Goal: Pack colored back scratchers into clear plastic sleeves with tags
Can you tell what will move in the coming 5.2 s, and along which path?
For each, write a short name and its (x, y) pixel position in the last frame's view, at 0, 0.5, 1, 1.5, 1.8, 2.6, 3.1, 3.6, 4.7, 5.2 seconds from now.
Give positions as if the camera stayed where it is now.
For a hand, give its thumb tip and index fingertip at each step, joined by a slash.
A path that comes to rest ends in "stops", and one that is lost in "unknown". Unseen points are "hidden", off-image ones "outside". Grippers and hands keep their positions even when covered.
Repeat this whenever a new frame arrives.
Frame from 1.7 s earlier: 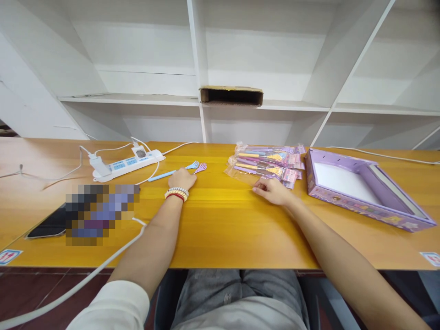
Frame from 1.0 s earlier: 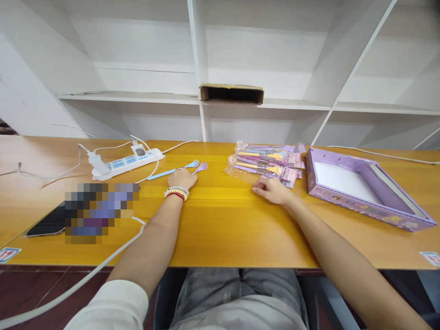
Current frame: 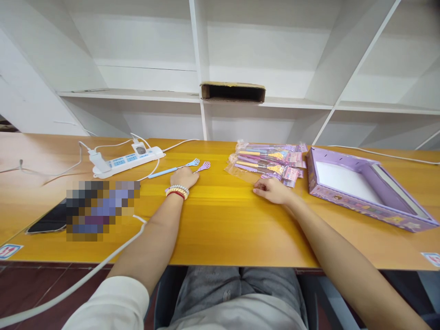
blue telescopic back scratcher: (173, 170) (175, 170) (184, 172) (180, 176) (179, 176) (239, 183) (246, 168) (252, 161) (254, 165) (245, 168)
purple telescopic back scratcher: (191, 174) (187, 174) (189, 174) (185, 177) (181, 178) stops
left hand: (196, 174)/(192, 175) (192, 168)/(183, 169) (190, 170)/(189, 171) (188, 171)/(183, 173) (185, 171)/(181, 172) (242, 186)/(242, 183) (225, 172)/(217, 175) (176, 156)/(175, 166) (208, 161)/(206, 166) (225, 170)/(221, 171)
right hand: (256, 191)/(256, 190) (256, 191)/(256, 190) (256, 192)/(256, 191) (256, 192)/(256, 191) (255, 192)/(255, 191) (258, 179)/(260, 185) (282, 162)/(282, 169) (366, 152)/(358, 165) unknown

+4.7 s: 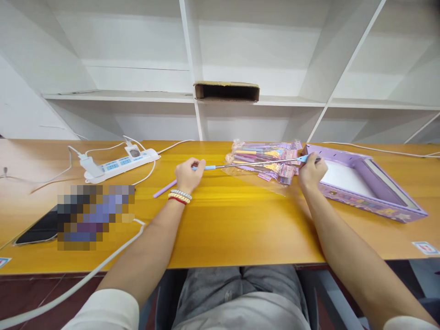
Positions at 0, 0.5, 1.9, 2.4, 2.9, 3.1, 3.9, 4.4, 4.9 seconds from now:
blue telescopic back scratcher: (251, 164) (242, 168) (249, 159) (252, 163) (245, 169) (243, 175) (261, 184) (272, 172) (265, 178)
left hand: (204, 162)/(203, 167) (222, 170)/(218, 171) (163, 158)/(166, 167) unknown

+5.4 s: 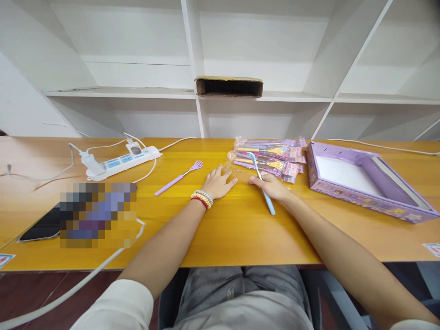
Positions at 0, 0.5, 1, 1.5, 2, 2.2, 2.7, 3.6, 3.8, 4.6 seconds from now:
blue telescopic back scratcher: (262, 182) (261, 185) (259, 186) (259, 184) (258, 178) (257, 182) (260, 180) (271, 178) (272, 171) (257, 181)
empty clear plastic sleeve: (244, 176) (243, 180) (238, 183) (238, 186) (238, 186) (239, 185) (241, 184) (210, 123) (221, 141) (243, 176)
left hand: (237, 180)/(231, 172) (232, 177)/(225, 172) (218, 174)/(218, 164) (220, 180)/(224, 177) (219, 179)/(225, 177) (219, 178)/(225, 174) (222, 180)/(224, 180) (219, 165)/(220, 168) (222, 173)/(215, 165) (252, 189)/(255, 192)
right hand: (252, 180)/(254, 188) (250, 184)/(255, 194) (249, 186)/(259, 194) (251, 188)/(261, 192) (251, 191)/(262, 188) (251, 197)/(260, 190) (261, 183)/(263, 185) (263, 176)/(268, 181) (262, 173)/(272, 183) (257, 171)/(254, 181)

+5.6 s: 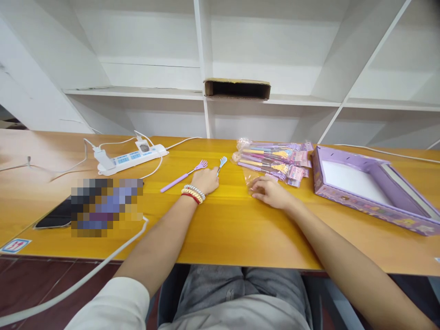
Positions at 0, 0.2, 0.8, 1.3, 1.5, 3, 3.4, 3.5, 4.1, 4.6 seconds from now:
purple telescopic back scratcher: (184, 176) (184, 176) (199, 170) (239, 180) (245, 170) (251, 163) (250, 162) (250, 162) (254, 168) (244, 156)
left hand: (219, 178)/(216, 173) (214, 173)/(208, 173) (201, 167)/(201, 162) (245, 182)/(244, 179) (233, 173)/(227, 172) (165, 147)/(166, 148) (140, 154)/(137, 155) (137, 154)/(139, 156) (222, 157)/(216, 173) (203, 147)/(197, 160)
right hand: (254, 196)/(253, 193) (256, 194)/(257, 192) (253, 191)/(253, 185) (258, 177)/(259, 183) (276, 164)/(276, 174) (371, 160)/(366, 157) unknown

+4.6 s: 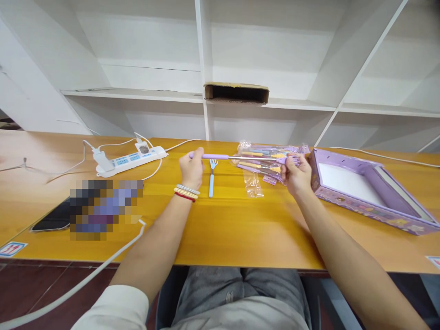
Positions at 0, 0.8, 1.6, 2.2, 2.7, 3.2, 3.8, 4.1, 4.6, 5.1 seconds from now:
purple telescopic back scratcher: (244, 158) (262, 150) (258, 157) (258, 163) (258, 191) (262, 164) (261, 164) (260, 166) (259, 172) (249, 182)
left hand: (204, 149)/(197, 162) (185, 149)/(184, 160) (199, 151)/(197, 162) (202, 158)/(197, 166) (244, 172)/(239, 183) (219, 159)/(219, 170) (222, 162)/(221, 171) (216, 167)/(216, 174) (227, 171)/(225, 178) (235, 175)/(234, 179)
right hand: (286, 158)/(288, 157) (328, 153)/(328, 156) (315, 155)/(314, 158) (314, 156)/(315, 159) (260, 173)/(262, 172) (301, 155)/(303, 158) (295, 158)/(299, 159) (294, 159)/(300, 160) (285, 161)/(289, 161) (264, 181)/(264, 179)

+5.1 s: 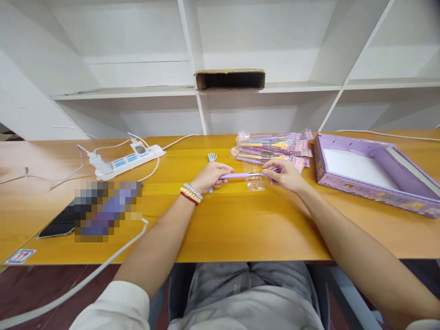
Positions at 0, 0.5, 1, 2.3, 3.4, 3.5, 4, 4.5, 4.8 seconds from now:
purple telescopic back scratcher: (249, 175) (250, 176) (251, 159) (231, 149) (223, 156) (221, 153) (220, 152) (226, 155) (221, 166)
left hand: (233, 169)/(233, 173) (241, 177)/(229, 182) (220, 150)/(230, 157) (143, 142)/(159, 147) (213, 148)/(224, 154) (204, 143)/(214, 150) (144, 147)/(153, 151) (173, 148)/(184, 151) (223, 156)/(230, 161)
right hand: (265, 172)/(265, 171) (260, 177)/(261, 176) (265, 166)/(264, 166) (328, 142)/(333, 141) (267, 157)/(268, 165) (276, 152)/(277, 161) (329, 136)/(328, 144) (302, 148)/(303, 148) (253, 175)/(253, 168)

